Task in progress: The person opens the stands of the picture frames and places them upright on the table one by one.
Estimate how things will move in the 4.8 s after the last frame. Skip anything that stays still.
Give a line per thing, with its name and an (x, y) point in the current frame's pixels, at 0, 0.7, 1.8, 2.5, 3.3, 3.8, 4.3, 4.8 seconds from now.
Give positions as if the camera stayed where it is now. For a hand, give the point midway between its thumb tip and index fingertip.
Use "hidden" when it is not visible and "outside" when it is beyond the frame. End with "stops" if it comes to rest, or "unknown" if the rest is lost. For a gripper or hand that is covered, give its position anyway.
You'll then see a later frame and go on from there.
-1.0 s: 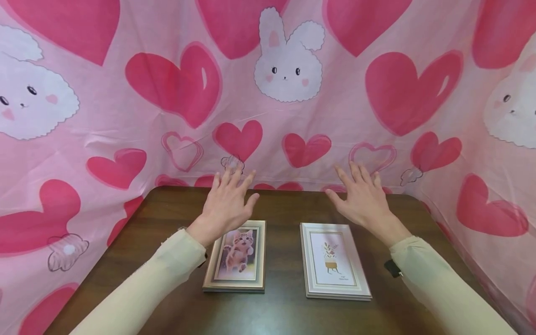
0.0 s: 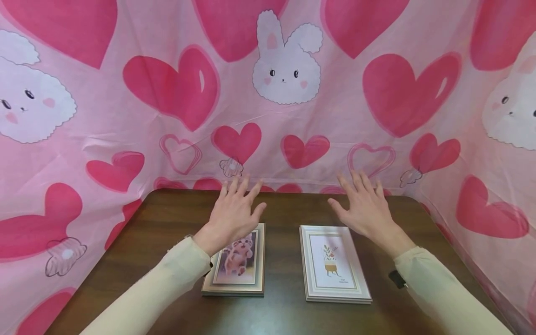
left hand: (263, 194) (267, 199) (274, 209) (277, 215) (284, 223) (292, 233) (299, 242) (306, 253)
right hand: (335, 189) (337, 196) (341, 210) (343, 219) (346, 227) (350, 236) (351, 244) (351, 252)

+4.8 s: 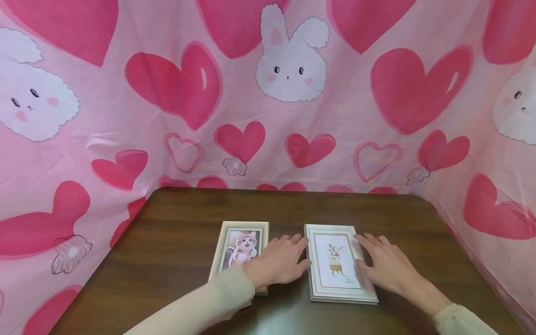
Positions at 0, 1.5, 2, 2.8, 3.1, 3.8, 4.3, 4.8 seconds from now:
left hand: (310, 253) (316, 262) stops
right hand: (356, 252) (360, 266) stops

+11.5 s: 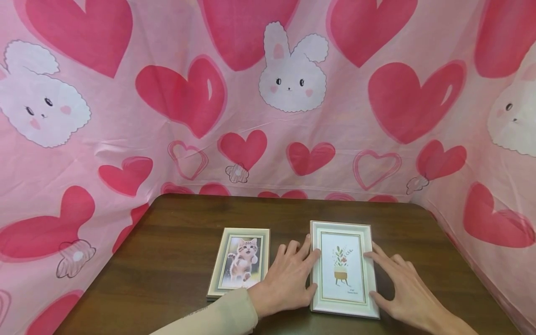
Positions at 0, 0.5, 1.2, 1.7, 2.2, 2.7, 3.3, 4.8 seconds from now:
right hand: (368, 278) (368, 278) (367, 275) (368, 272) (368, 271) (368, 269) (369, 265) (370, 264)

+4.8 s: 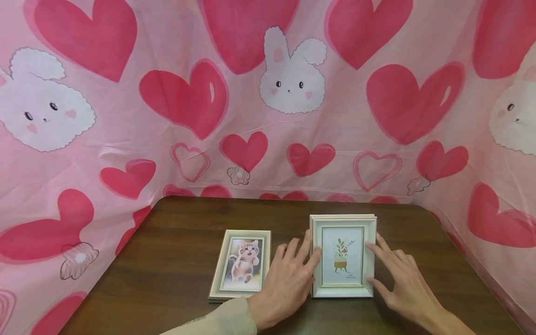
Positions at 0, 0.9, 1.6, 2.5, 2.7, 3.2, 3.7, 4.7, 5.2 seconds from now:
left hand: (319, 267) (319, 268) (321, 270) (321, 254) (321, 255) (321, 255) (322, 256) (323, 259) (325, 263)

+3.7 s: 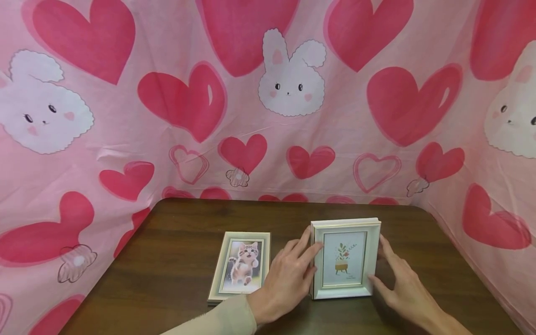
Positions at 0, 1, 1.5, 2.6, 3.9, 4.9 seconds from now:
left hand: (322, 259) (322, 262) (324, 265) (327, 276) (332, 285) (337, 293)

